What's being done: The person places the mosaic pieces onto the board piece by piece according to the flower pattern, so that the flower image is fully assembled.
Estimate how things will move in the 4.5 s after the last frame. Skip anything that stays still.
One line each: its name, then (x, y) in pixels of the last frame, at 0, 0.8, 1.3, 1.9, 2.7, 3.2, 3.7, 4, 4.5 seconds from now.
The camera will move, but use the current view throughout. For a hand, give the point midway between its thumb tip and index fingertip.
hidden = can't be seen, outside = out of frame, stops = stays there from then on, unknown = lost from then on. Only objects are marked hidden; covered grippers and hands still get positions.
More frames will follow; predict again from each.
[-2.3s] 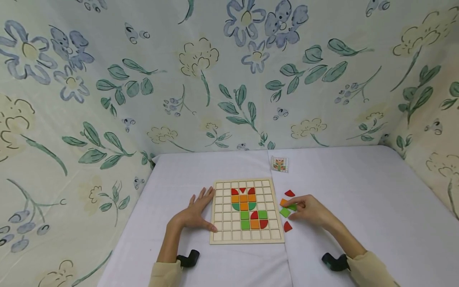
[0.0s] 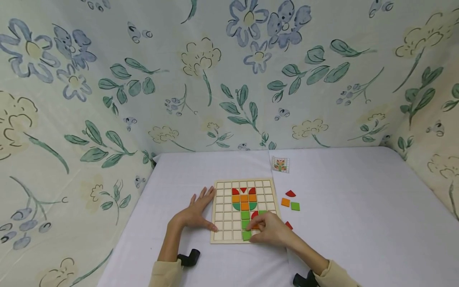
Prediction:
right hand: (252, 238) (251, 236) (278, 206) (296, 197) (296, 193) (290, 193) (287, 192) (292, 192) (292, 194)

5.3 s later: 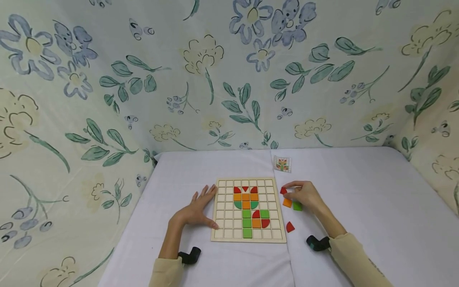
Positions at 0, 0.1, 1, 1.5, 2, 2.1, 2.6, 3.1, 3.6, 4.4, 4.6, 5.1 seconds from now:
red quarter-circle tile: (283, 191) (283, 190) (282, 192) (280, 192) (254, 206) (249, 209) (238, 215) stops
right hand: (288, 192) (288, 192) (287, 192) (283, 193) (257, 208) (252, 211) (240, 217) stops

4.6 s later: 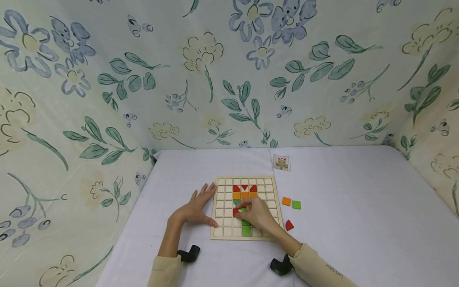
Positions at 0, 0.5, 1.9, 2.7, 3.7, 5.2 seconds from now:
orange square tile: (287, 201) (287, 201) (287, 201) (286, 202) (243, 218) (237, 221)
right hand: (239, 214) (239, 213) (296, 204) (292, 204) (248, 220) (241, 223)

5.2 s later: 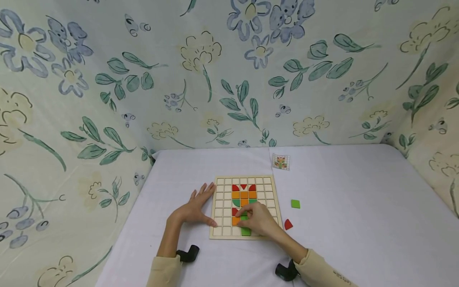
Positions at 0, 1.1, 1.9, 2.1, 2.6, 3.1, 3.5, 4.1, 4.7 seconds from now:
green square tile: (296, 204) (296, 204) (294, 204) (291, 203) (263, 204) (232, 213) (229, 212) stops
right hand: (240, 222) (292, 202) (301, 206) (298, 206) (269, 206) (236, 214) (233, 214) stops

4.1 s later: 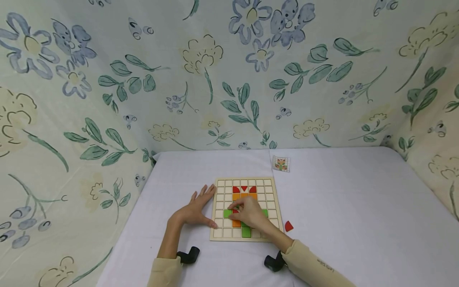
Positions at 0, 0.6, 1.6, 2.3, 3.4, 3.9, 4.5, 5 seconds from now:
red quarter-circle tile: (289, 226) (289, 226) (289, 226) (286, 221) (286, 212) (253, 213) (229, 222) (228, 222)
right hand: (231, 215) (231, 214) (294, 218) (294, 222) (292, 215) (257, 216) (233, 225) (231, 225)

